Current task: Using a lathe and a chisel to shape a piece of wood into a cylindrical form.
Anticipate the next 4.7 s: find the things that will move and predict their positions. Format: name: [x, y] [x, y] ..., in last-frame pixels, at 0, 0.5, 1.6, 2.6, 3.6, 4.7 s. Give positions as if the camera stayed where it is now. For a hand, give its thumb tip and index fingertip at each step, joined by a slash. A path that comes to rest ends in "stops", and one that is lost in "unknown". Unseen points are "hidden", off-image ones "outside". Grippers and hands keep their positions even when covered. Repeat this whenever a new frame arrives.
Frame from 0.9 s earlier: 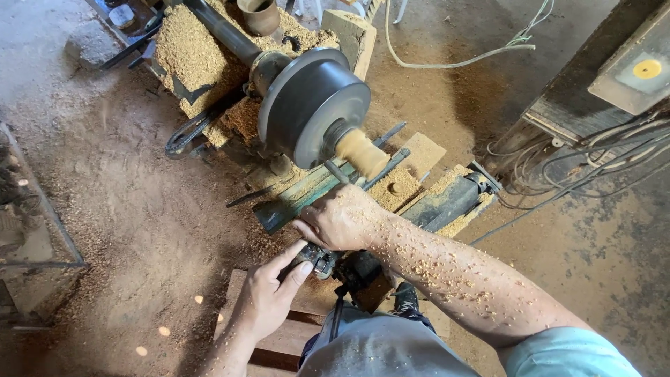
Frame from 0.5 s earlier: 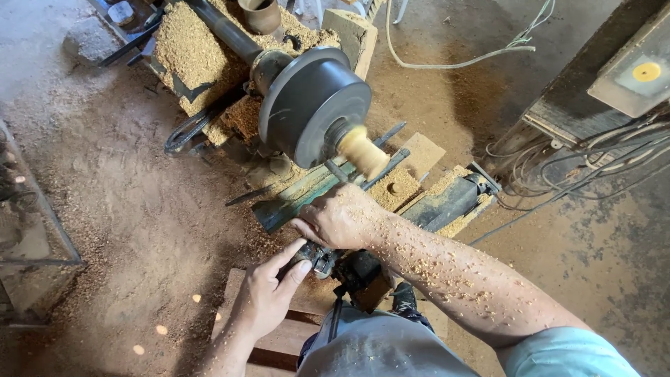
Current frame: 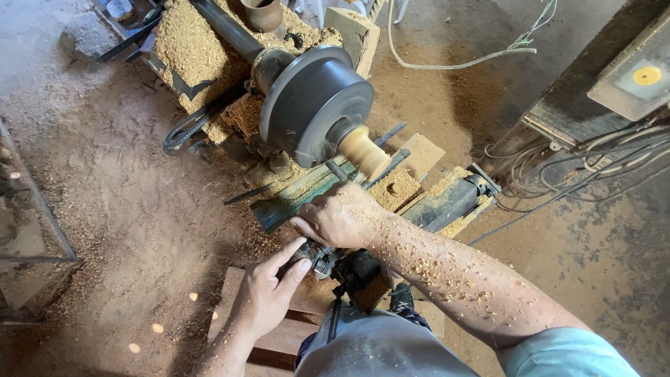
left hand: [306, 263]/[301, 238] [305, 260]/[301, 235] [306, 261]/[300, 232] [308, 258]/[301, 230] [308, 254]/[300, 229] [319, 262]/[306, 236]

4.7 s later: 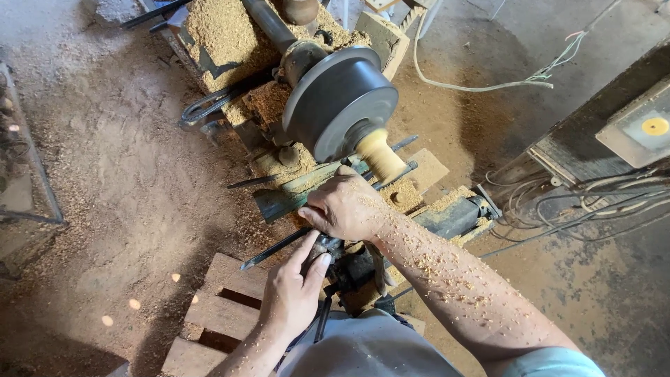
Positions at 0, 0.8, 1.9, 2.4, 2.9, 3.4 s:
metal chisel with dark holder: [328, 244] [326, 242] [320, 248] stops
left hand: [324, 256]/[313, 229] [324, 253]/[313, 226] [319, 260]/[310, 231] [315, 263]/[310, 231] stops

